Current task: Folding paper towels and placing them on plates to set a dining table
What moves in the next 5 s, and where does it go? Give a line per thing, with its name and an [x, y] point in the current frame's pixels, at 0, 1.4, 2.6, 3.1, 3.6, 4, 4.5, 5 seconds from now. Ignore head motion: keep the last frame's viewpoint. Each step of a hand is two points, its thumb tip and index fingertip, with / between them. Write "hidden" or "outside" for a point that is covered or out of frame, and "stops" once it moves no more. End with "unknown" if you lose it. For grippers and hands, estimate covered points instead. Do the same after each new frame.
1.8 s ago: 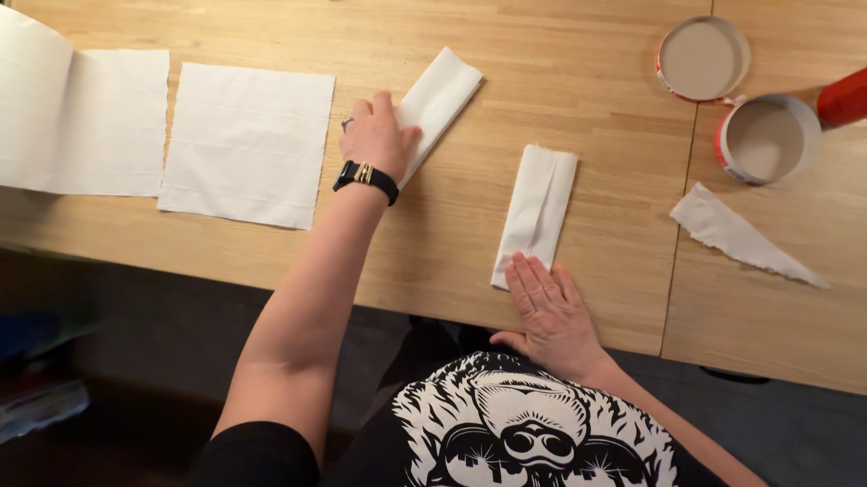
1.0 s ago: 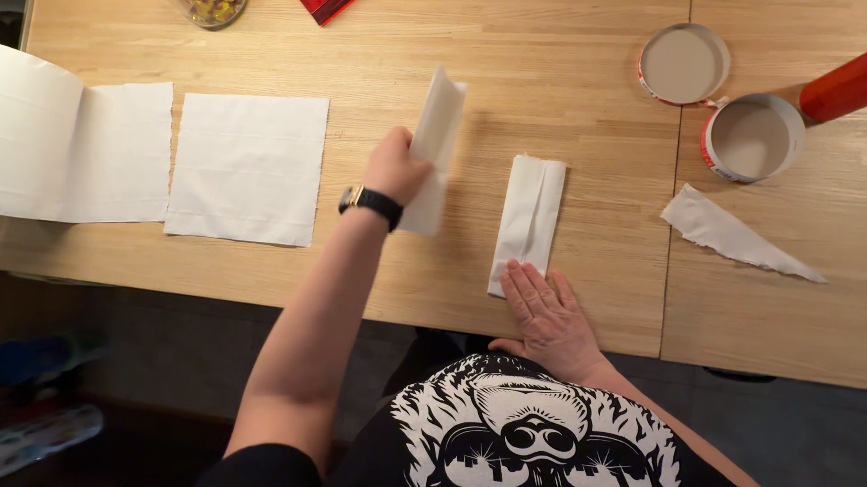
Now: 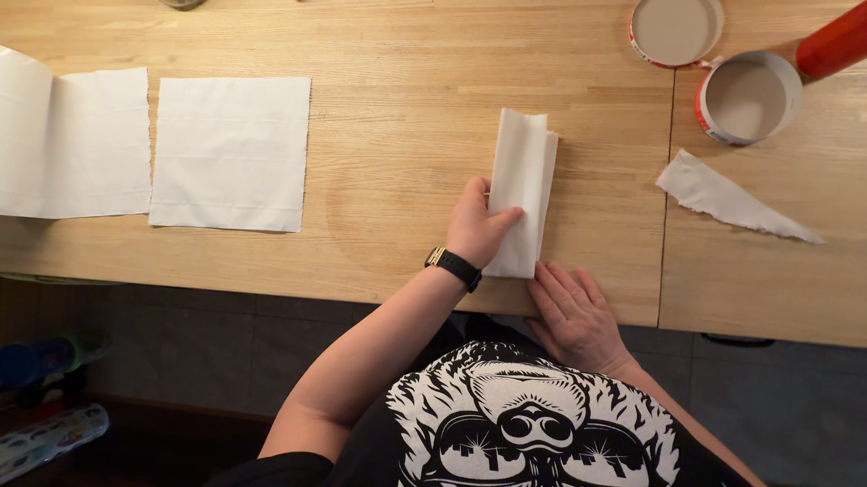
folded white paper towel: [518, 192] [521, 202] [522, 200] [519, 202] [513, 190] [509, 179] [482, 91] [475, 84]
left hand: [518, 210]/[500, 191] [503, 191]/[498, 164] [497, 186]/[486, 170] [479, 257]/[470, 239] [482, 271]/[475, 230] [503, 271]/[511, 220] [480, 183]/[466, 133] [520, 208]/[492, 148]
right hand: [530, 322]/[528, 281] [567, 173]/[564, 165] [537, 189]/[554, 180] [541, 258]/[563, 230] [513, 267]/[545, 221] [507, 274]/[517, 224] [480, 181]/[484, 134] [474, 134]/[456, 99]

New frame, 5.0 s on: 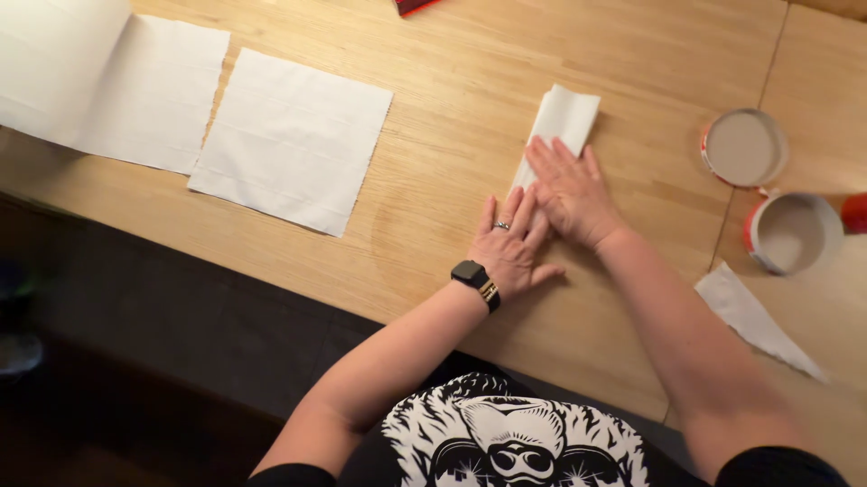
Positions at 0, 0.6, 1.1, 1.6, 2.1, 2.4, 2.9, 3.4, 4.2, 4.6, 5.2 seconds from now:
white paper towel sheet: [291, 141] [291, 141] [328, 153] [383, 201] [373, 239] [375, 240] [404, 214] [404, 213] [397, 212] stops
left hand: [565, 273]/[551, 208] [562, 242]/[555, 182] [422, 249]/[391, 193] [357, 329]/[375, 261] [320, 294]/[342, 287] [317, 279]/[336, 270] [348, 188]/[345, 192] [346, 177]/[330, 190] [359, 196]/[337, 175] [405, 243]/[382, 188] [394, 236]/[374, 184]
right hand: [538, 190]/[528, 151] [551, 99]/[568, 60] [488, 275]/[508, 231] [399, 318]/[408, 266] [417, 343]/[401, 296] [423, 327]/[413, 292] [470, 236]/[472, 248] [466, 235]/[471, 243] [455, 229]/[472, 239] [457, 228]/[475, 237] [366, 250]/[395, 205]

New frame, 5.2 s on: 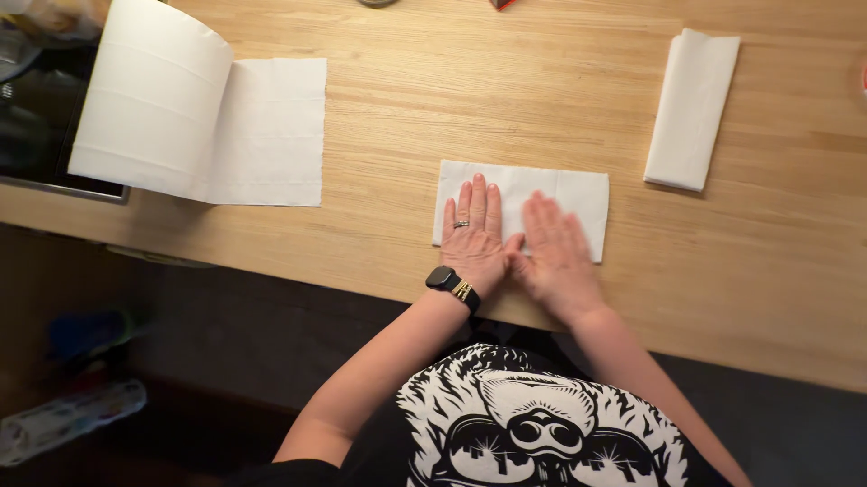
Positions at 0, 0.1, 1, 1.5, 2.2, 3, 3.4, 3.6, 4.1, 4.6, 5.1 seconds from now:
white paper towel sheet: [522, 211] [522, 209] [520, 212] [518, 212] [515, 220] [515, 208] [537, 209] [531, 217] [522, 241] [525, 232] [529, 230]
left hand: [519, 237]/[493, 187] [509, 233]/[478, 184] [474, 178]/[476, 163] [471, 183]/[475, 170] [463, 192]/[471, 176] [452, 236]/[429, 225] [452, 272]/[442, 266] [472, 293]/[466, 260] [492, 306]/[487, 306] [490, 300]/[477, 299] [492, 284]/[473, 290]
right hand: [505, 256]/[526, 205] [533, 247]/[562, 199] [564, 193]/[571, 164] [558, 191]/[556, 167] [567, 191]/[560, 190] [525, 228]/[499, 210] [501, 279]/[482, 251] [502, 322]/[483, 291] [540, 328]/[537, 317] [551, 306]/[554, 301] [551, 296]/[564, 294]

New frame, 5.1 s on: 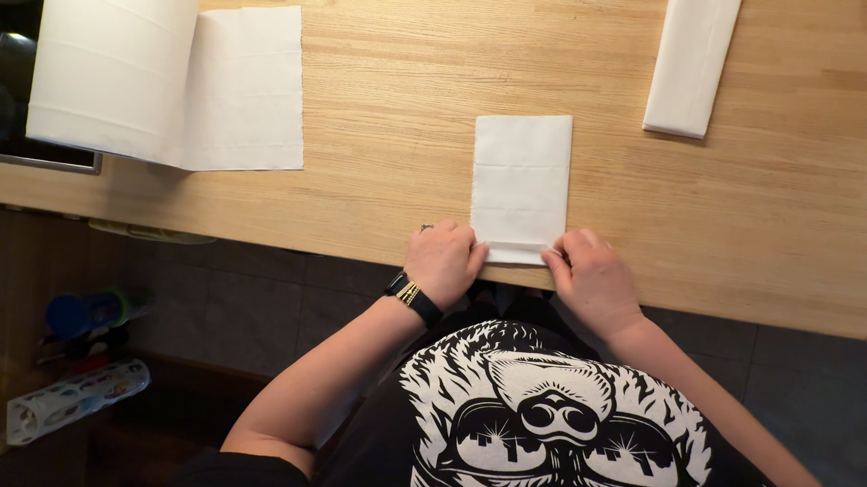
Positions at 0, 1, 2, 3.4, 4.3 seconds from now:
white paper towel sheet: [522, 189] [524, 186] [542, 67] [526, 133] [544, 144]
left hand: [485, 247]/[465, 254] [503, 301]/[511, 246] [529, 185]/[527, 128] [551, 188]/[550, 171] [520, 149]/[504, 140]
right hand: [545, 257]/[559, 254] [528, 297]/[521, 254] [515, 213]/[537, 141] [587, 190]/[585, 185] [598, 159]/[602, 167]

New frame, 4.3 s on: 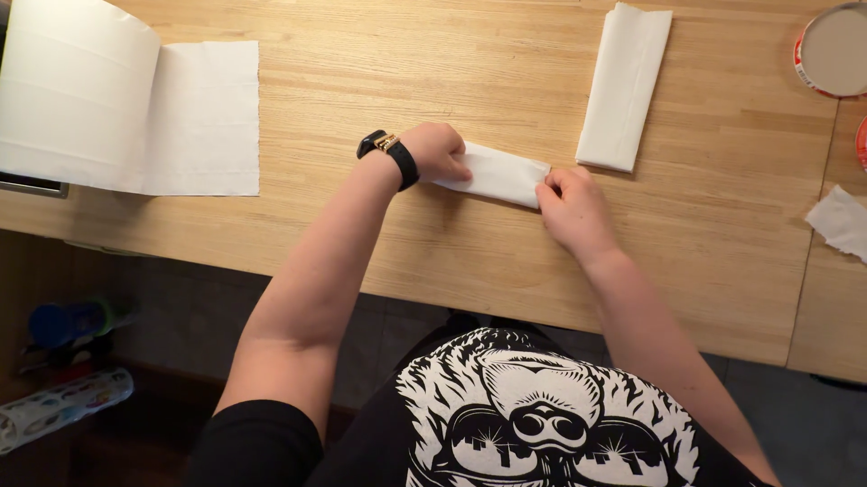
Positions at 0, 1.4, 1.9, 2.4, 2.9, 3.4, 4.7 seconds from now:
white paper towel sheet: [490, 173] [487, 166] [482, 165] [470, 159] [483, 164] [473, 183] [592, 118]
left hand: [467, 178]/[454, 168] [454, 162]/[438, 150] [452, 157]/[429, 147] [540, 218]/[532, 164] [457, 180]/[428, 134] [467, 205]/[457, 177] [566, 200]/[562, 203]
right hand: [540, 189]/[545, 196] [545, 176]/[556, 180] [539, 177]/[533, 161] [531, 200]/[532, 164] [528, 212]/[540, 162] [524, 203]/[537, 177] [606, 78]/[607, 78]

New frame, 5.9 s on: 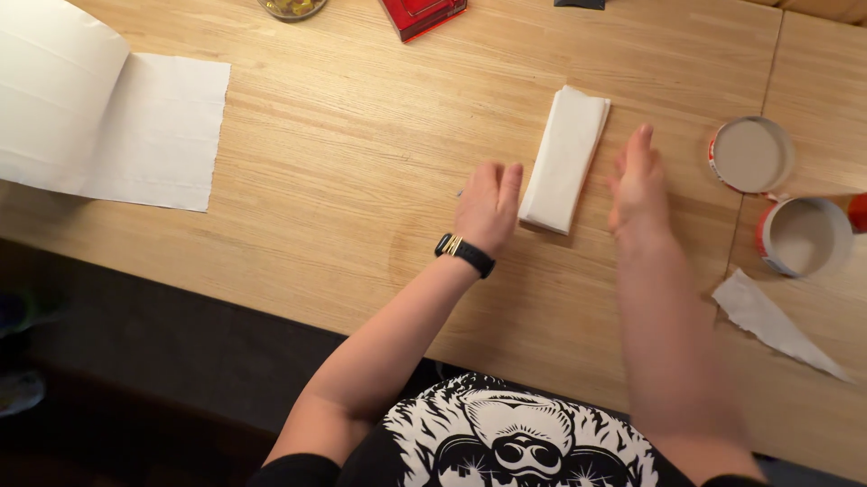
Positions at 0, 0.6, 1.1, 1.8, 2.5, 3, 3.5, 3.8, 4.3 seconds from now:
paper towel roll: [60, 101] [60, 101] [34, 101] [113, 148] [174, 134] [176, 136] [203, 169] [189, 160] [150, 153]
left hand: [516, 164]/[509, 181] [415, 165]/[372, 134] [304, 190]/[248, 167] [468, 267]/[416, 223] [247, 145]/[124, 86] [222, 172]/[101, 78] [247, 221]/[144, 132] [206, 209]/[117, 124] [214, 164]/[114, 114]
right hand: [651, 132]/[627, 141] [607, 183]/[618, 168] [468, 210]/[472, 196] [473, 254]/[474, 239] [435, 268]/[455, 220] [466, 291]/[490, 241] [493, 297]/[519, 259] [480, 290]/[509, 244] [440, 272]/[468, 229]

